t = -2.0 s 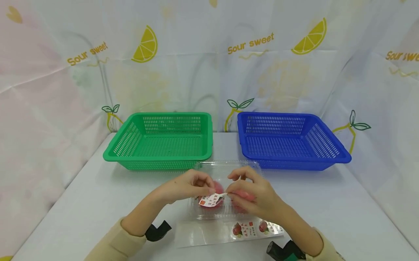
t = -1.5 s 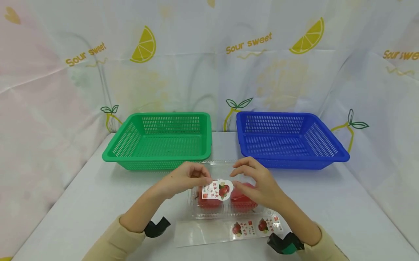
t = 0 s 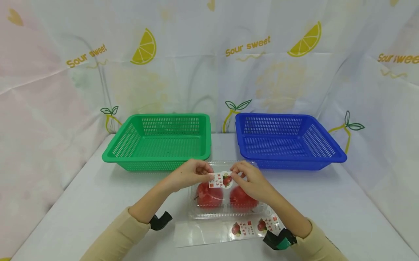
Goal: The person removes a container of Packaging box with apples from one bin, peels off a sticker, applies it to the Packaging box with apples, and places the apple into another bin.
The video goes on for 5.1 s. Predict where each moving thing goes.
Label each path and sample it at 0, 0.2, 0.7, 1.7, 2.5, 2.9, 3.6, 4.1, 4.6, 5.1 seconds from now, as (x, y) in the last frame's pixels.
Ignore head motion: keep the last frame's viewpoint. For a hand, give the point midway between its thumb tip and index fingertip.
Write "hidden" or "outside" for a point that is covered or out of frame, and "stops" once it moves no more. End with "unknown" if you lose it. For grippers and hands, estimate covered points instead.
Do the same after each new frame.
left hand: (210, 178) (209, 179) (212, 180) (213, 179) (213, 180) (212, 179) (211, 179) (212, 179) (212, 180) (223, 187)
right hand: (228, 178) (229, 177) (232, 179) (232, 180) (231, 180) (232, 178) (232, 178) (232, 178) (230, 183) (221, 189)

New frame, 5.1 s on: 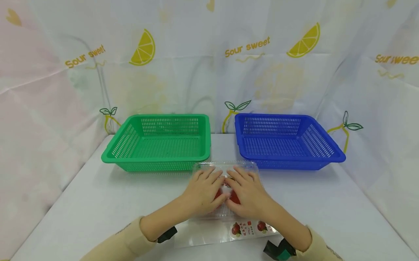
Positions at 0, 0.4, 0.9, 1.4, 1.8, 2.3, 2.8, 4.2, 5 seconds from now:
left hand: (223, 187) (223, 191) (220, 192) (214, 193) (213, 192) (193, 176) (173, 175) (188, 183) (189, 186)
right hand: (221, 190) (220, 195) (222, 195) (225, 195) (228, 195) (246, 176) (256, 169) (254, 179) (255, 185)

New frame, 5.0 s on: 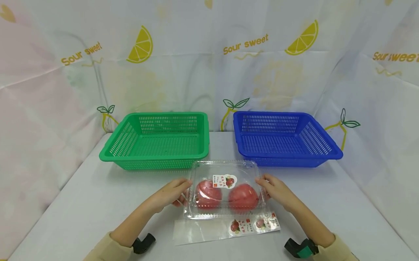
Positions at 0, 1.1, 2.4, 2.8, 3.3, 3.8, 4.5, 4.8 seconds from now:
white fruit label sticker: (225, 181) (227, 181) (233, 170) (241, 163) (250, 154) (259, 146) (270, 135) (273, 132)
left hand: (188, 184) (189, 186) (193, 173) (200, 165) (209, 157) (220, 147) (231, 135) (236, 131)
right hand: (254, 183) (258, 182) (268, 171) (275, 166) (283, 156) (291, 149) (300, 139) (303, 136)

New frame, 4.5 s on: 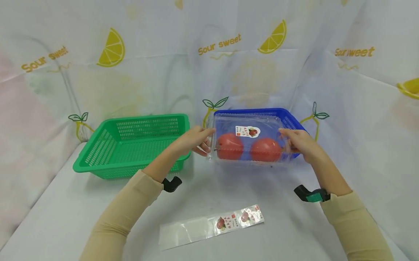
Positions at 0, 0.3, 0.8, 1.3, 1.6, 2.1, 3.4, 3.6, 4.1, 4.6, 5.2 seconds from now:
white fruit label sticker: (247, 132) (251, 129) (253, 123) (255, 119) (255, 117) (257, 118) (259, 125) (259, 127) stops
left hand: (211, 135) (215, 130) (219, 125) (221, 122) (221, 122) (226, 123) (232, 127) (233, 133) stops
right hand: (276, 134) (279, 131) (279, 126) (279, 122) (279, 119) (280, 120) (282, 128) stops

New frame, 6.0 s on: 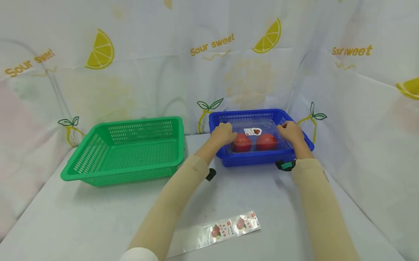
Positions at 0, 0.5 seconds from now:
left hand: (229, 135) (228, 125)
right hand: (278, 128) (272, 120)

